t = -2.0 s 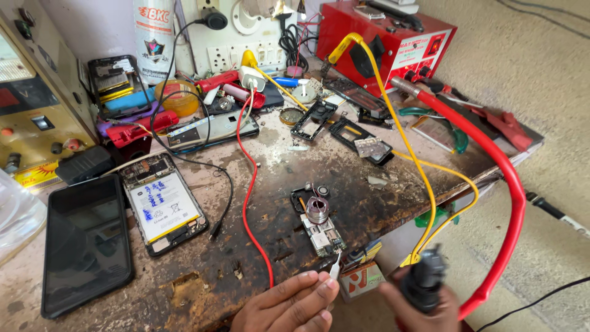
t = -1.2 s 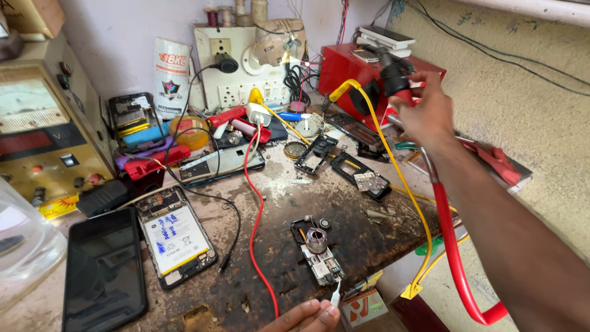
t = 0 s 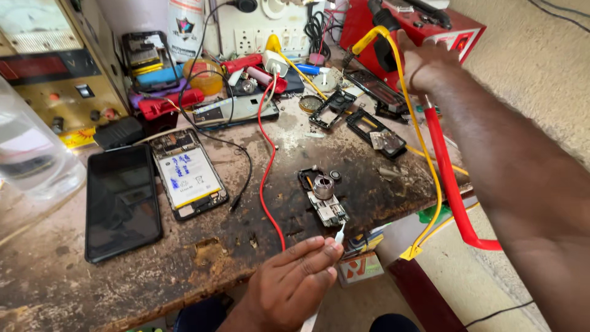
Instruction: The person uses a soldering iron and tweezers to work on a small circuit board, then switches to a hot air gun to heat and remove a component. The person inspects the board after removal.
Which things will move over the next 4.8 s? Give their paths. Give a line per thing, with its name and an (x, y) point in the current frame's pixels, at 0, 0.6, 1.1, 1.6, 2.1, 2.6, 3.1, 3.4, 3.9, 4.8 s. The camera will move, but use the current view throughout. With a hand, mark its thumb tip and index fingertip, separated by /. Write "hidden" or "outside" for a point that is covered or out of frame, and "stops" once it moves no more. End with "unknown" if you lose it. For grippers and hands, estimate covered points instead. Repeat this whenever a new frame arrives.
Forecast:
hot air gun with red hose: (387, 24) (389, 130) stops
metal tweezers: (327, 272) (322, 275) (331, 252) (326, 271) stops
left hand: (328, 274)/(323, 271) (331, 265)/(323, 266) stops
right hand: (413, 95)/(402, 29) (416, 208)/(418, 199) (377, 215)/(380, 207) (366, 221)/(364, 212) (364, 221)/(364, 213) (364, 220)/(364, 211) (362, 219)/(363, 210) (362, 218)/(363, 210) (362, 218)/(363, 210) (367, 220)/(368, 211)

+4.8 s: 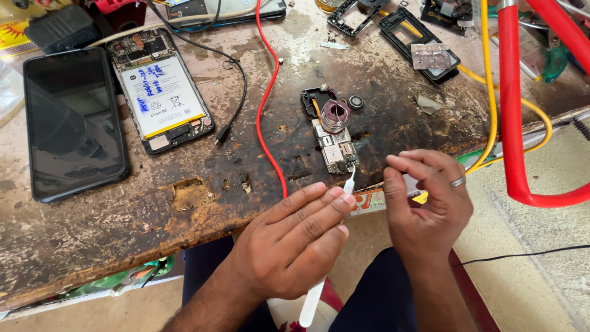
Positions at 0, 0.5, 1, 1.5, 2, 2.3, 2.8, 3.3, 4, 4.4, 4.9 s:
metal tweezers: (332, 242) (299, 255) (254, 143) (281, 53) (270, 56) (279, 72) hidden hidden hidden hidden hidden
small phone circuit board: (331, 136) (331, 136) (331, 136) (331, 136) (331, 136) (331, 136) (331, 136) (332, 128) (374, 69) (359, 57) (339, 31)
solder wire spool: (334, 116) (334, 116) (346, 102) (389, 86) stops
left hand: (341, 231)/(334, 230) (327, 220)/(313, 215) (293, 154)/(274, 132) (295, 99)/(290, 56) (275, 84)/(258, 42) (278, 85)/(265, 70) (307, 100)/(286, 78) (331, 90)/(308, 104) (372, 84)/(377, 62) (354, 71)/(364, 25) outside
right hand: (390, 170)/(395, 159) (339, 145)/(344, 97) (339, 111)/(347, 88) (378, 105)/(397, 90) (361, 129)/(355, 117) (367, 128)/(359, 115) (319, 193)/(368, 119) (329, 158)/(364, 111) (369, 138)/(453, 107) (429, 130)/(454, 114) (443, 109)/(432, 106)

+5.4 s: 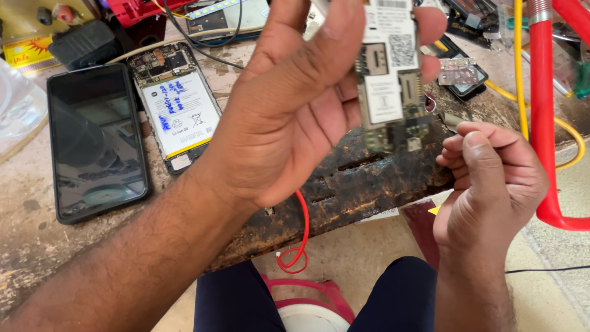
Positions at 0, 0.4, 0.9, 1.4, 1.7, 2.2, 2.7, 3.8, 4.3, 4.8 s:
small phone circuit board: (391, 55) (373, 49) (416, 104) (401, 124) (399, 123) (394, 126) (393, 129) (392, 128) (361, 113) (329, 65)
left hand: (323, 35)/outside (309, 3)/outside (394, 103)/(393, 7) (378, 167)/(404, 32) (375, 172)/(402, 27) (371, 176)/(406, 40) (372, 178)/(407, 41) (382, 176)/(413, 42) (364, 150)/(394, 48) (337, 89)/outside
right hand: (476, 135)/(469, 135) (474, 137)/(470, 131) (471, 145)/(471, 132) (458, 155)/(460, 137) (458, 156)/(460, 137) (458, 155)/(460, 136) (457, 155)/(460, 138) (455, 156)/(460, 137) (454, 156)/(458, 137) (370, 166)/(358, 150)

